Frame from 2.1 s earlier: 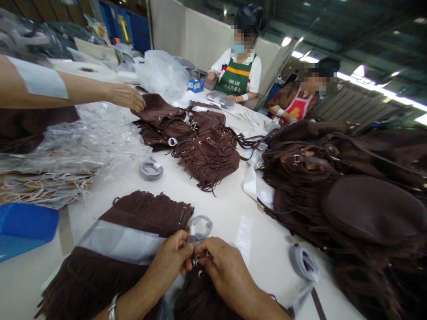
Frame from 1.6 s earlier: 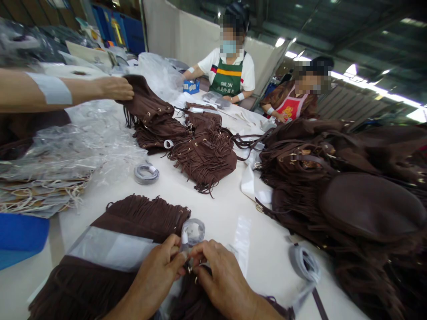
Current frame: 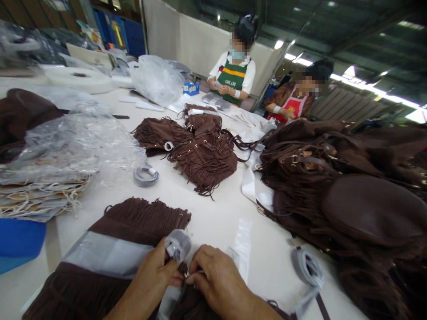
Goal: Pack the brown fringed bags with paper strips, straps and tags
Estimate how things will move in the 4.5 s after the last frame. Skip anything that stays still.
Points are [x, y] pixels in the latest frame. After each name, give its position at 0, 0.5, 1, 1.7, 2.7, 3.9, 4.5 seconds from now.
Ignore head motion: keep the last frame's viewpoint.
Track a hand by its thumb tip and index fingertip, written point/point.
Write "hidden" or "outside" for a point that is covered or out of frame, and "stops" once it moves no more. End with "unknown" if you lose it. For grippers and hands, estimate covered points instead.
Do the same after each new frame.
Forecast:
brown fringed bag with gold eyelets: [195, 306] [202, 293] [201, 298] [199, 295] [199, 296] [197, 302] [197, 309]
right hand: [195, 282]/[192, 276] [200, 262]/[190, 263] [196, 256]/[201, 265] [202, 268]/[197, 272] [202, 268]/[192, 265] [199, 272]/[189, 276] [199, 272]/[187, 273]

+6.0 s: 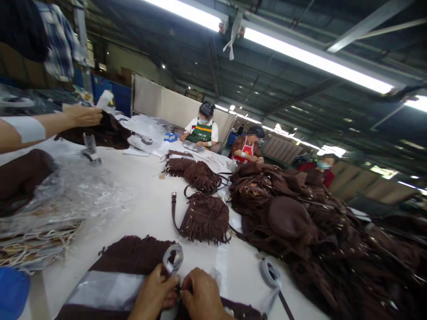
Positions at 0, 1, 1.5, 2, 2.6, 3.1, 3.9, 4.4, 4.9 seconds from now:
brown fringed bag with gold eyelets: [223, 311] outside outside outside outside outside [244, 296] [236, 290] [239, 282]
coiled strap wrapped in white paper: [173, 258] [171, 259] [171, 258] [177, 259] [179, 256] [179, 254] [190, 252] stops
left hand: [184, 271]/[172, 273] [177, 275]/[171, 273] [176, 276]/[173, 272] [171, 299]/[176, 283] [180, 293]/[184, 298] [179, 297]/[185, 296] [178, 284]/[175, 293] [177, 280]/[174, 288] [175, 281]/[172, 293]
right hand: [190, 295]/[185, 288] [190, 295]/[182, 278] [189, 294]/[179, 279] [189, 293]/[181, 272] [191, 290]/[181, 277] [184, 282]/[180, 268] [191, 285]/[185, 282] [184, 289]/[179, 286] [182, 288]/[176, 283]

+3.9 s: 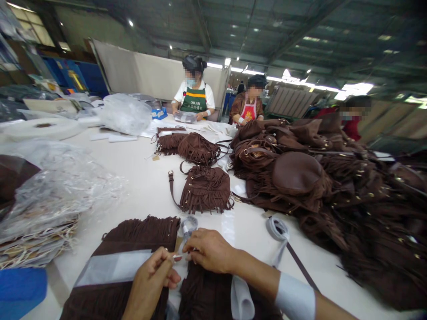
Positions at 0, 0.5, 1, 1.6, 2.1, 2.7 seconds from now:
brown fringed bag with gold eyelets: [217, 293] [214, 278] [218, 268] stops
brown paper tag with white string: [175, 260] [173, 259] [173, 260] [179, 248] [180, 252] [184, 261]
left hand: [176, 258]/[176, 265] [174, 254]/[174, 261] [172, 256]/[171, 266] [183, 252]/[178, 248] [183, 249]/[181, 256] [187, 258]/[191, 255]
right hand: [191, 256]/[185, 254] [186, 259]/[181, 257] [184, 259]/[177, 255] [189, 253]/[182, 254] [191, 246]/[186, 248] [207, 242]/[200, 235]

